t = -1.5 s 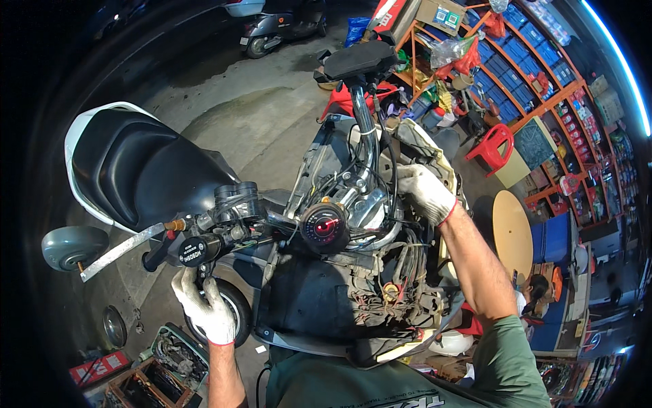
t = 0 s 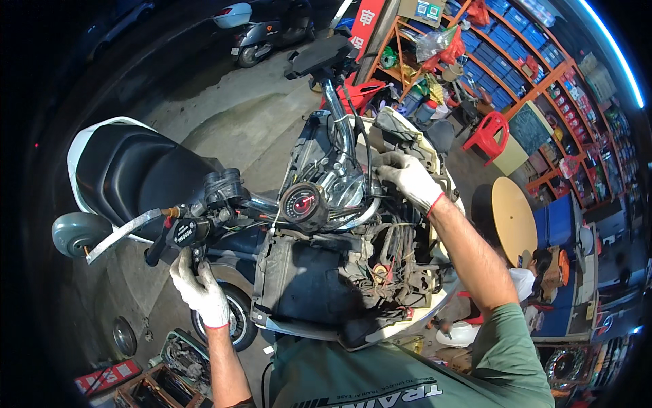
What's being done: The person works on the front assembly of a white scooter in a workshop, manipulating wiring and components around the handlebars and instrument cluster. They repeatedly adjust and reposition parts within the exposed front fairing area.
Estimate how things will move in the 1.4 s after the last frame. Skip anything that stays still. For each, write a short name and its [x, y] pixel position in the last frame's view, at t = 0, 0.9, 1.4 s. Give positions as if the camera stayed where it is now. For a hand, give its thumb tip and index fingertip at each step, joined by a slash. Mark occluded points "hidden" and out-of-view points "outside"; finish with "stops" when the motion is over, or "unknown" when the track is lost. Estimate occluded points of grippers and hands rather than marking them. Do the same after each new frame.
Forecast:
right hand: [380, 167]/[375, 166] [369, 173]/[371, 165] [362, 176]/[359, 178]

